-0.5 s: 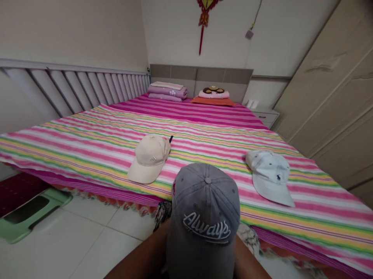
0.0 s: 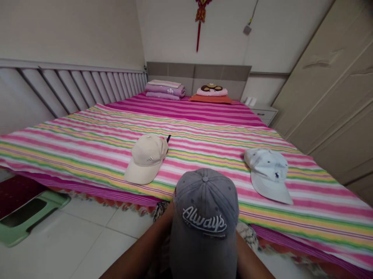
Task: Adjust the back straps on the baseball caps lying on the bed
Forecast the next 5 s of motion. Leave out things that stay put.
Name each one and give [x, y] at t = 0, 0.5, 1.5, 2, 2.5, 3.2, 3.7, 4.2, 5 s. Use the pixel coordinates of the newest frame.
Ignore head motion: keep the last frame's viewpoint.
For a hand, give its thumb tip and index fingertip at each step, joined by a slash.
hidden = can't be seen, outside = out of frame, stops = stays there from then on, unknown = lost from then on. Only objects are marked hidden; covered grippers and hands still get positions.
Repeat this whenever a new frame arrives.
gray baseball cap with white lettering: hidden [205, 224] [231, 166] [231, 165] [227, 168] stops
beige baseball cap: [147, 157] [147, 157] [147, 157] [147, 157] [147, 157] [146, 157] [172, 167] [184, 204] [192, 250]

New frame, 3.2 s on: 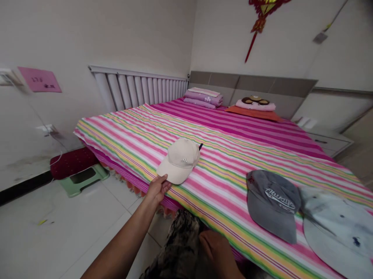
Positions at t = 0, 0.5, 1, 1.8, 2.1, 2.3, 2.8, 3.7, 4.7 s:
beige baseball cap: [180, 160] [207, 179] [216, 225] outside outside outside outside outside outside
left hand: [168, 174]/[165, 175] [194, 216]/[195, 205] [187, 191]/[197, 185] [219, 241]/[222, 231] [234, 249]/[237, 233] [233, 240]/[236, 228] [229, 241]/[230, 226] [231, 243]/[232, 227] [233, 250]/[238, 236]
right hand: [201, 236]/[198, 242] [243, 181]/[227, 175] [256, 228]/[239, 209] outside [312, 270]/outside [285, 258]/[267, 250] [261, 241]/[255, 243] [251, 243]/[257, 258] [245, 238]/[248, 252]

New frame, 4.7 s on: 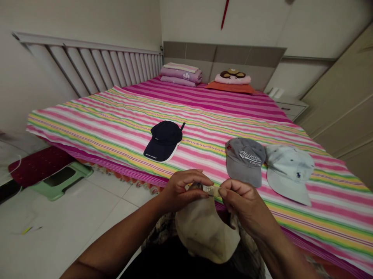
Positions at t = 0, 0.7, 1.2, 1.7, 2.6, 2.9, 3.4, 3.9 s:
beige baseball cap: [204, 229] [206, 232] [206, 232] [205, 231] [204, 232] [203, 232] [202, 236] [202, 235]
left hand: [209, 198]/[213, 187] [213, 200]/[217, 188] [212, 199]/[216, 188] [213, 198]/[215, 187] [214, 202]/[216, 189] [210, 200]/[215, 188] [212, 207]/[216, 196] [213, 208]/[215, 196]
right hand: [218, 187]/[221, 197] [217, 191]/[222, 202] [217, 192]/[221, 202] [218, 190]/[221, 198] [218, 193]/[220, 201] [220, 192]/[215, 192] [215, 197]/[218, 205] [219, 199]/[222, 199]

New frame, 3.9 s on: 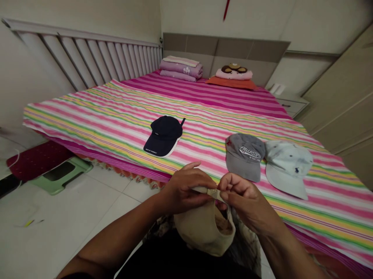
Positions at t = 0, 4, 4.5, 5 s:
beige baseball cap: [203, 226] hidden hidden [201, 178]

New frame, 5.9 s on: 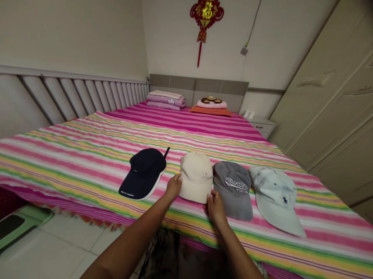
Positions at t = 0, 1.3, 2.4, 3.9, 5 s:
beige baseball cap: [196, 177] [189, 184] stops
navy baseball cap: [143, 173] [131, 161] [119, 165] [181, 245] outside
white CK baseball cap: hidden [141, 176] [130, 178] [109, 176] [109, 176]
left hand: [183, 180]/[184, 174] [120, 184]/[119, 178] [109, 184]/[106, 188] unknown
right hand: [207, 193]/[208, 190] [206, 212]/[205, 210] [205, 214]/[204, 213] [219, 225]/[208, 215] outside

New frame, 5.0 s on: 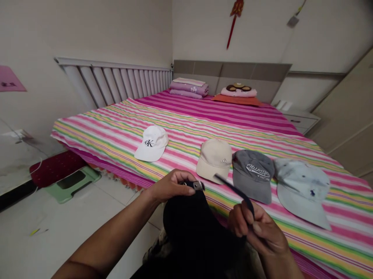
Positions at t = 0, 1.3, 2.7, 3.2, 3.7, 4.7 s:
left hand: [195, 192]/[197, 187] [203, 185]/[205, 180] [208, 194]/[210, 186] [207, 194]/[210, 186] [206, 193]/[211, 182] [197, 195]/[199, 179]
right hand: [256, 222]/[250, 223] [224, 186]/[225, 206] [214, 189]/[216, 200] [214, 189]/[217, 198] [211, 187]/[213, 195] [209, 191]/[212, 199]

